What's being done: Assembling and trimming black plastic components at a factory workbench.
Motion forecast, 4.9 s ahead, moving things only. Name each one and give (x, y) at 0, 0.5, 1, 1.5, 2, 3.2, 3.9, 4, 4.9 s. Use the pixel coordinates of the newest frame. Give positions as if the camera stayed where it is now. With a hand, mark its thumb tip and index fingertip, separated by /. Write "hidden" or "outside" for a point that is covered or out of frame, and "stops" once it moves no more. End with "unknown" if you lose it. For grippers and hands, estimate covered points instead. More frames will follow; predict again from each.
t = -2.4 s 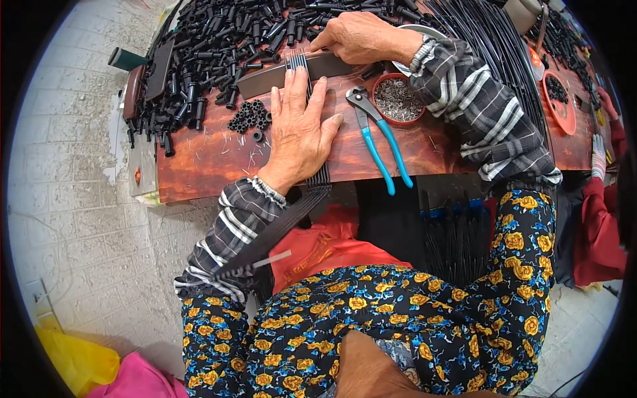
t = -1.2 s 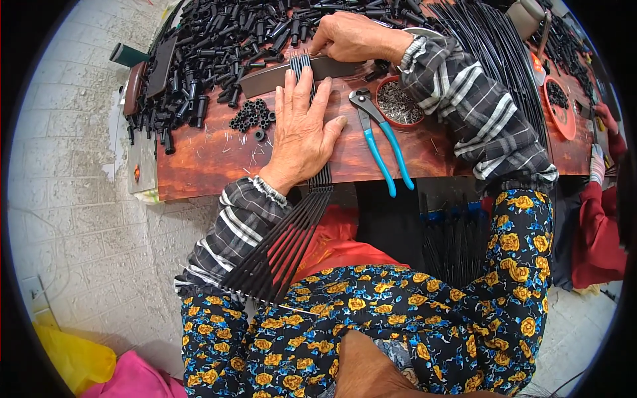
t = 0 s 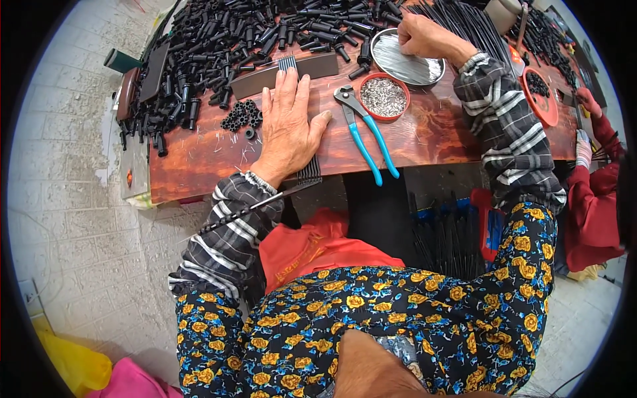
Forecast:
thin silver wire: hidden (400, 46) (305, 54) (299, 55) (298, 55) (292, 55) (287, 56) (290, 56) (276, 62)
right hand: (406, 49)/(406, 43) (412, 49)/(409, 46) (335, 52)/(327, 52) (329, 51)/(309, 50) (321, 52)/(304, 46) (326, 42)/(299, 50) (318, 42)/(293, 45) (316, 44)/(295, 47) (304, 52)/(302, 49)

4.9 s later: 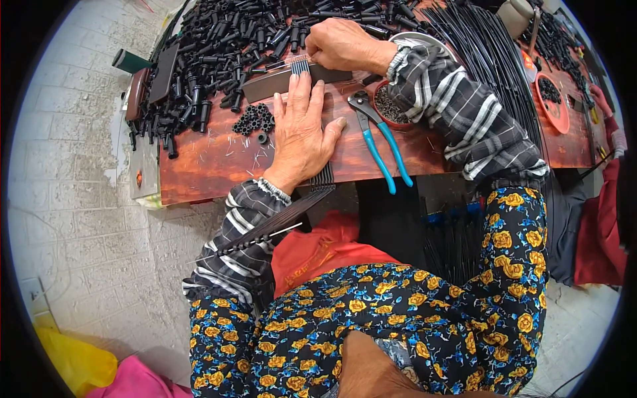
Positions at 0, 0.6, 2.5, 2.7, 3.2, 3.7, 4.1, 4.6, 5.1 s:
bundle of black umbrella ribs: hidden hidden (308, 240) (250, 141) (240, 163) (315, 142) (306, 186) (280, 223) (315, 258)
thin silver wire: (289, 64) (287, 62) (327, 266) (285, 143) (332, 125) (314, 147) (304, 160) (297, 171) (289, 183)

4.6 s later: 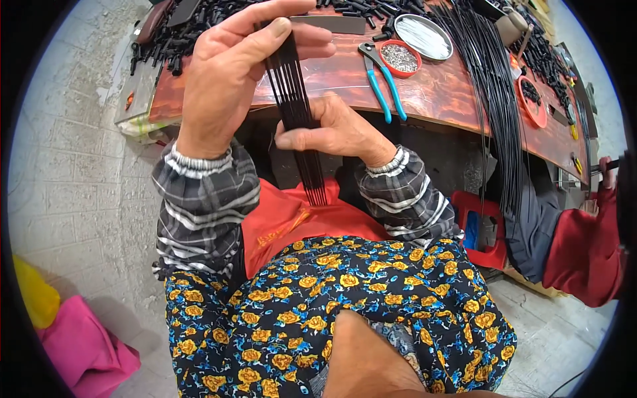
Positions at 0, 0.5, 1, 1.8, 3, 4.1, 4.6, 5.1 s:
bundle of black umbrella ribs: (296, 114) (310, 179) (315, 199) (316, 205) (316, 211) (314, 207) (308, 198) (312, 199)
thin silver wire: (308, 95) (301, 100) (293, 99) (302, 97) (301, 96) (307, 105) stops
left hand: (275, 14)/outside (173, 152)/(227, 80) (298, 105)/(310, 97) (310, 103)/(323, 101) (290, 119)/(293, 111) (259, 115)/(264, 107) (185, 65)/(183, 63) (185, 51)/(186, 52)
right hand: (283, 142)/(282, 137) (295, 137)/(295, 151) (306, 138)/(312, 153) (323, 92)/(328, 89) (291, 136)/(294, 144) (304, 135)/(300, 139) stops

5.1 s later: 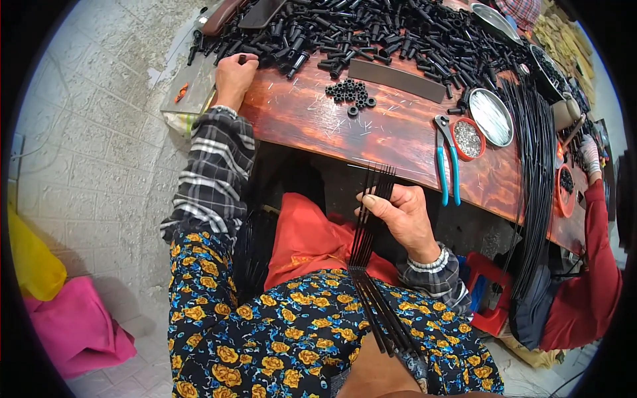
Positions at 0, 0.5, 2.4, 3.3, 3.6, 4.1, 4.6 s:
thin silver wire: (376, 169) (369, 160) (378, 154) stops
left hand: (253, 59)/(253, 59) (253, 76)/(244, 78) (341, 139)/(354, 123) (342, 140)/(353, 122) (340, 142)/(351, 124) (342, 149)/(353, 126) (344, 151)/(354, 126)

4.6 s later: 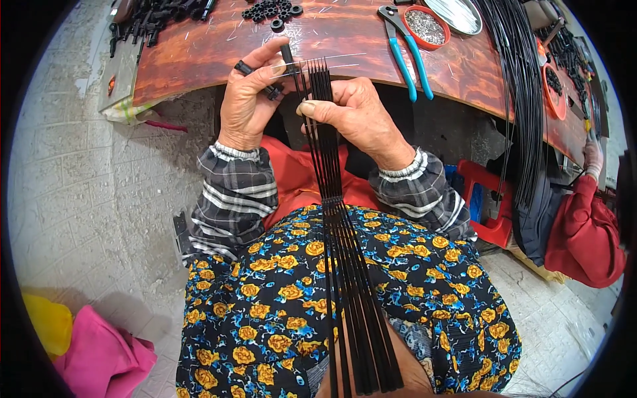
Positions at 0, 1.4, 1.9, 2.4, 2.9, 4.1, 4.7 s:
short black plastic sleeve: (289, 60) (292, 58) (284, 57) (287, 62) (281, 63) (293, 63) (307, 61)
long black plastic sleeve: (258, 81) (264, 92) (262, 94) (267, 100) (263, 98) (268, 96) (276, 97)
left hand: (275, 68)/(283, 40) (283, 62)/(284, 50) (273, 64)/(278, 52) (274, 69)/(283, 56) (267, 70)/(273, 49) (277, 70)/(282, 45) (289, 71)/(285, 45)
right hand: (305, 108)/(300, 111) (304, 87)/(311, 105) (306, 85)/(322, 108) (305, 90)/(315, 111) (302, 93)/(310, 110) (312, 90)/(316, 101) (315, 87)/(299, 71)

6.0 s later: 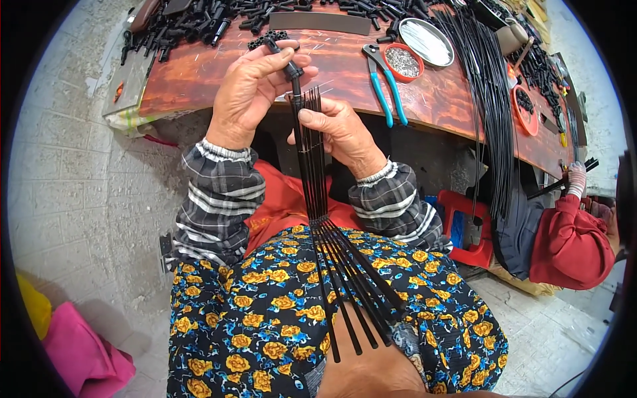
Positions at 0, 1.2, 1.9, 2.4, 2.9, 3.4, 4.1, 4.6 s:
long black plastic sleeve: (284, 60) (295, 69) (300, 72) (299, 72) (302, 71) (299, 71) (287, 76) (296, 66)
left hand: (282, 52)/(293, 45) (292, 69)/(310, 47) (303, 69)/(310, 34) (290, 101)/(314, 65) (299, 102)/(316, 66) (300, 103)/(314, 70) (284, 108)/(279, 63) (310, 293)/(356, 184)

